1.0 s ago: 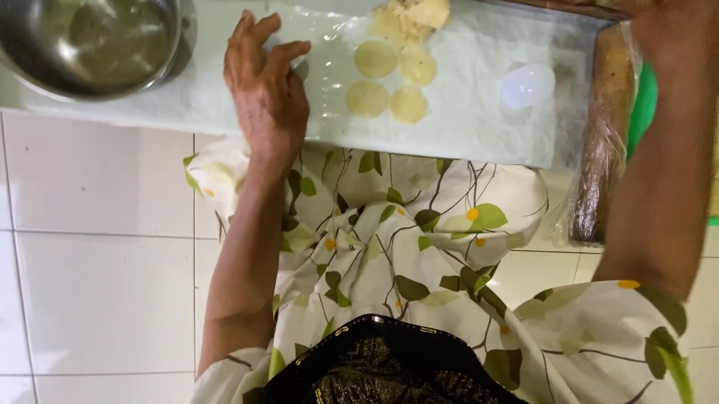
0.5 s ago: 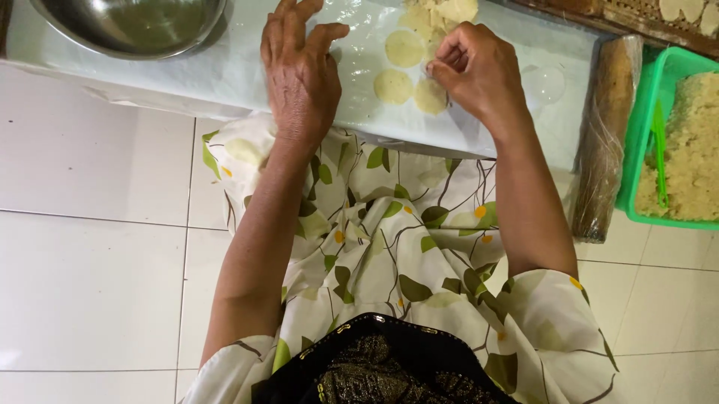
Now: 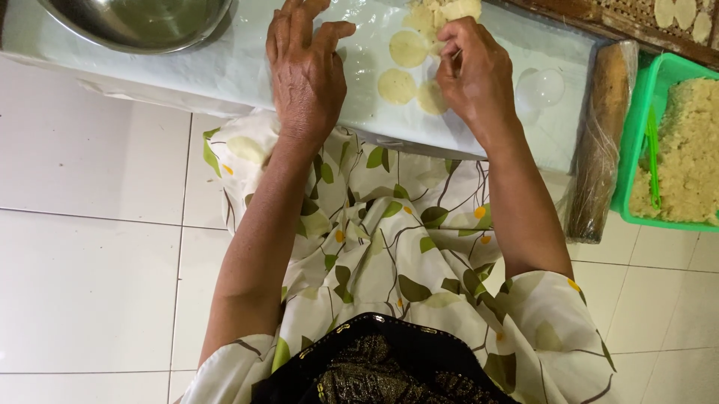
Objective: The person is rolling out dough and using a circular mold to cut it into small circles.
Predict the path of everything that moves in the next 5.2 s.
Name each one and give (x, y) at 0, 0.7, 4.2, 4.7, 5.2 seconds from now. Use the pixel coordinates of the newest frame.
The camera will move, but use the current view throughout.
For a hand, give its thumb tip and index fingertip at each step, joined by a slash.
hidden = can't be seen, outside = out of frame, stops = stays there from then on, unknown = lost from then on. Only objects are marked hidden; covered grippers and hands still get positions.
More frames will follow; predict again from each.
left hand: (325, 53)/(346, 32) (318, 50)/(341, 43) (326, 59)/(351, 51) (321, 60)/(346, 43) (325, 63)/(342, 40)

